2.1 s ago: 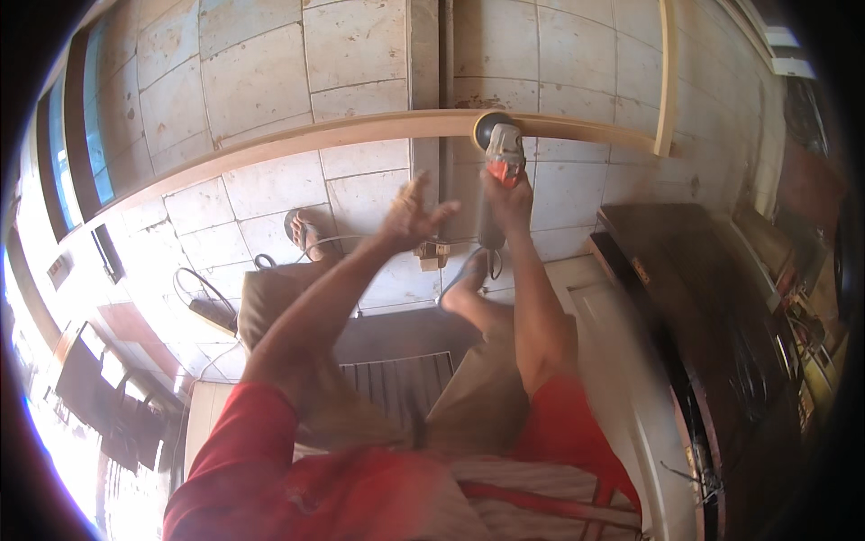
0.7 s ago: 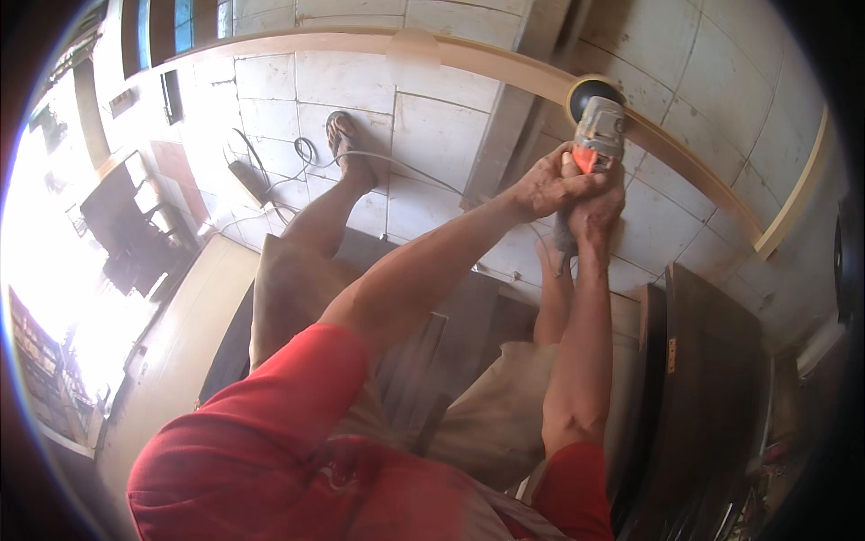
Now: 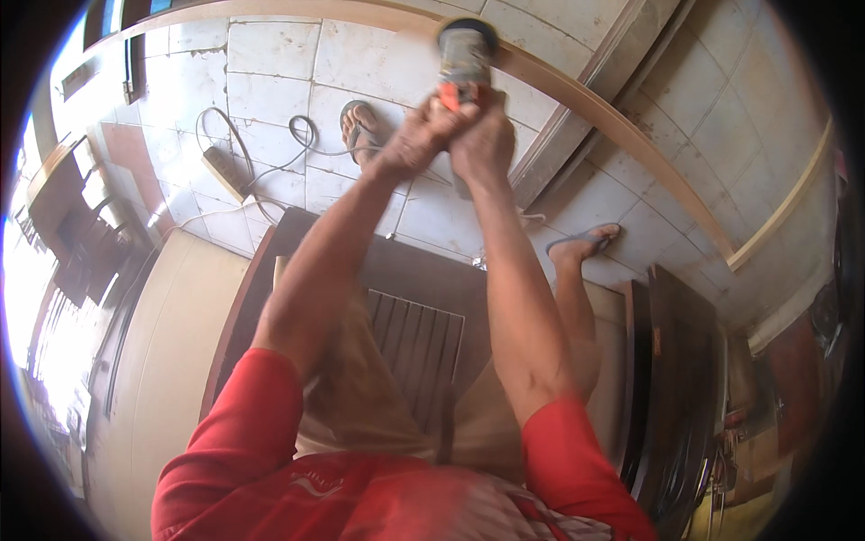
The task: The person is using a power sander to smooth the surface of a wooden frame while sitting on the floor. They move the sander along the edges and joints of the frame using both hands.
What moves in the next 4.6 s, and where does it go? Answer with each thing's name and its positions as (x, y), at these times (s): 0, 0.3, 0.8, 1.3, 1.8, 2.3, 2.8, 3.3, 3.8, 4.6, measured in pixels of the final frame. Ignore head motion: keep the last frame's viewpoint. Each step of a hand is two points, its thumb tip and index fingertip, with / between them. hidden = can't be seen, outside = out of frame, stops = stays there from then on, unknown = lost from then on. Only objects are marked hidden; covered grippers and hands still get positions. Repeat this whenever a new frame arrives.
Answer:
orange and grey power sander: (462, 91) (599, 179) (404, 80) outside hidden hidden hidden hidden hidden hidden
left hand: (473, 109)/(471, 95) (598, 207)/(601, 171) (414, 98)/(422, 88) (348, 223)/(333, 186) (477, 216)/(479, 148) unknown
right hand: (442, 104)/(480, 98) (579, 173)/(598, 172) (380, 95)/(420, 86) (222, 33)/outside unknown

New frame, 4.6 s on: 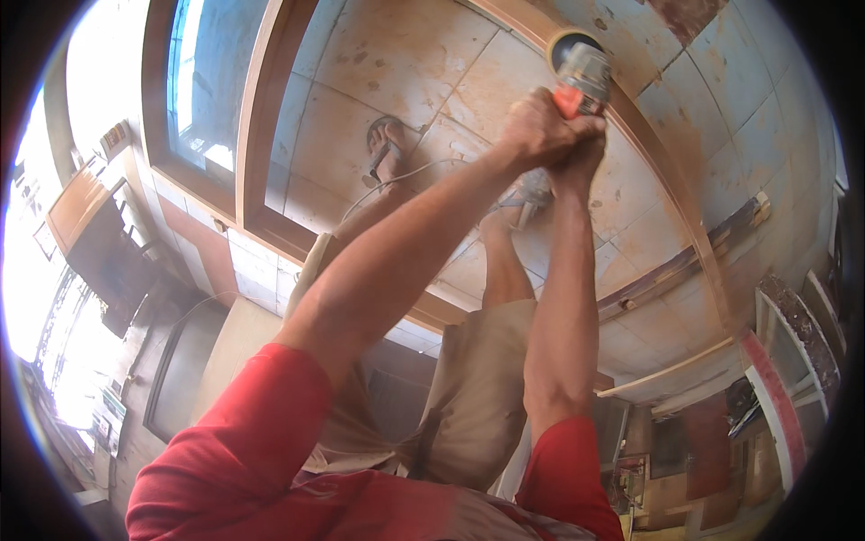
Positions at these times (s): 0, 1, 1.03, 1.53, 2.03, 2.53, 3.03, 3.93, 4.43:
orange and grey power sander: (573, 97) (559, 82) (565, 82) (469, 15) outside outside outside (514, 44) (602, 120)
left hand: (601, 134)/(562, 124) (579, 109)/(569, 113) (584, 111)/(572, 113) (478, 26)/(471, 35) outside outside outside (516, 74)/(512, 61) (605, 139)/(582, 127)
right hand: (570, 114)/(570, 105) (537, 84)/(554, 90) (545, 82)/(557, 87) (437, 21)/(484, 25) outside outside outside (473, 41)/(517, 50) (602, 126)/(591, 119)

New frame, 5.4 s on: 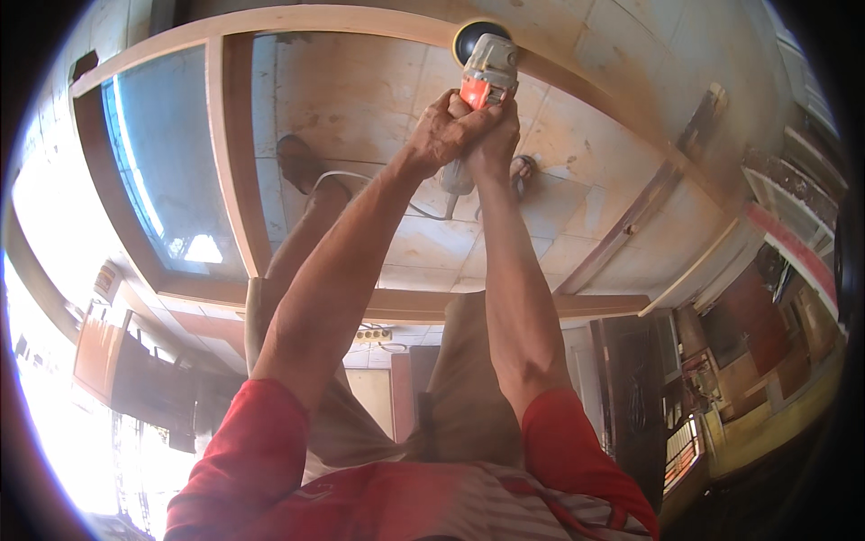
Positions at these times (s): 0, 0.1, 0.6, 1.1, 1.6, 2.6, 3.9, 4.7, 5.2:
orange and grey power sander: (481, 89) (522, 98) (634, 147) (618, 141) (567, 105) (603, 148) (683, 187) (673, 172) (659, 161)
left hand: (501, 116)/(485, 102) (536, 124)/(517, 116) (633, 194)/(590, 157) (626, 174)/(594, 145) (587, 139)/(583, 126) (621, 174)/(608, 167) unknown
right hand: (450, 97)/(483, 95) (497, 102)/(514, 103) (621, 142)/(618, 148) (599, 141)/(604, 136) (547, 115)/(563, 108) (584, 153)/(596, 145) (678, 186)/(676, 182) (666, 174)/(663, 165) (651, 164)/(648, 157)

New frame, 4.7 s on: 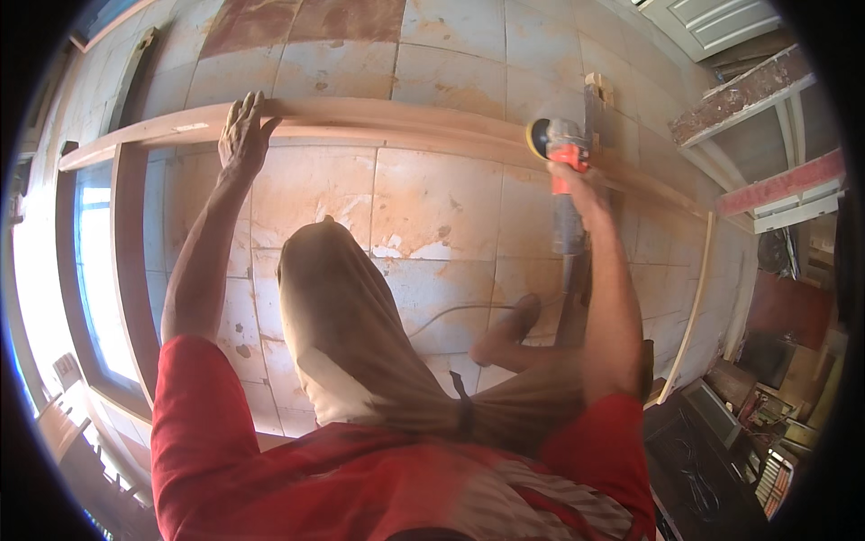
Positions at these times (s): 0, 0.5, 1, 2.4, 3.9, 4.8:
orange and grey power sander: (568, 162) (535, 154) (483, 132) (640, 192) (571, 166) (550, 156)
left hand: (274, 119)/(258, 92) (270, 119)/(257, 95) (264, 121)/(252, 99) (372, 126)/(351, 93) (402, 112)/(366, 77) (271, 283)/(227, 265)
right hand: (554, 165)/(558, 168) (519, 158)/(526, 164) (469, 149)/(482, 153) (634, 189)/(630, 193) (562, 177)/(567, 177) (536, 158)/(543, 163)

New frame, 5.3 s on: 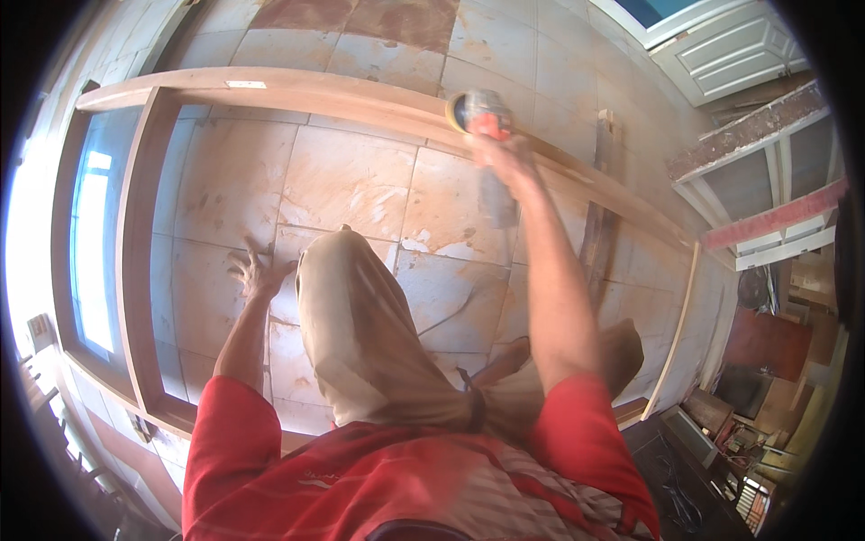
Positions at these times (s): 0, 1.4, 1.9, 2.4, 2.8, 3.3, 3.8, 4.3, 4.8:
orange and grey power sander: (489, 133) (453, 118) (545, 158) (625, 210) (662, 239) (651, 224) (618, 203) (615, 199) (625, 210)
left hand: (295, 267)/(245, 237) (292, 260)/(251, 235) (283, 267)/(240, 235) (433, 154)/(434, 111) (508, 147)/(502, 116) (499, 148)/(493, 121) (515, 147)/(512, 107) (345, 259)/(305, 257) (353, 259)/(353, 270)
right hand: (472, 141)/(479, 152) (432, 122)/(443, 135) (530, 160)/(534, 168) (619, 206)/(617, 210) (663, 232)/(654, 238) (648, 222)/(643, 221) (615, 205)/(610, 210) (608, 200)/(605, 203) (618, 205)/(616, 206)

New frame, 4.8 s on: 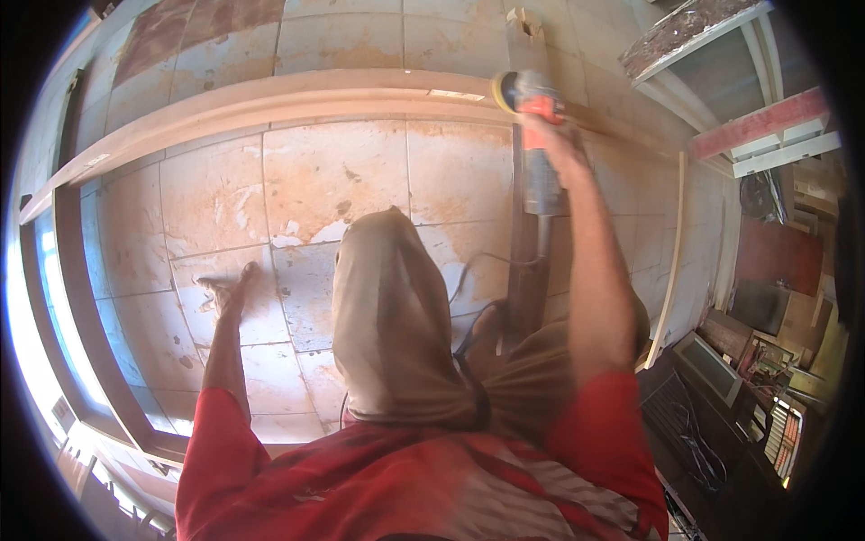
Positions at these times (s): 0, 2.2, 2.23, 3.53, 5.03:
orange and grey power sander: (539, 122) (647, 153) (641, 151) (674, 165) (629, 150)
left hand: (255, 265)/(265, 273) (460, 101)/(445, 74) (458, 101)/(443, 74) (458, 101)/(449, 79) (470, 100)/(444, 57)
right hand: (522, 117)/(529, 119) (643, 154)/(638, 159) (639, 153)/(635, 158) (671, 156)/(664, 159) (629, 151)/(622, 153)

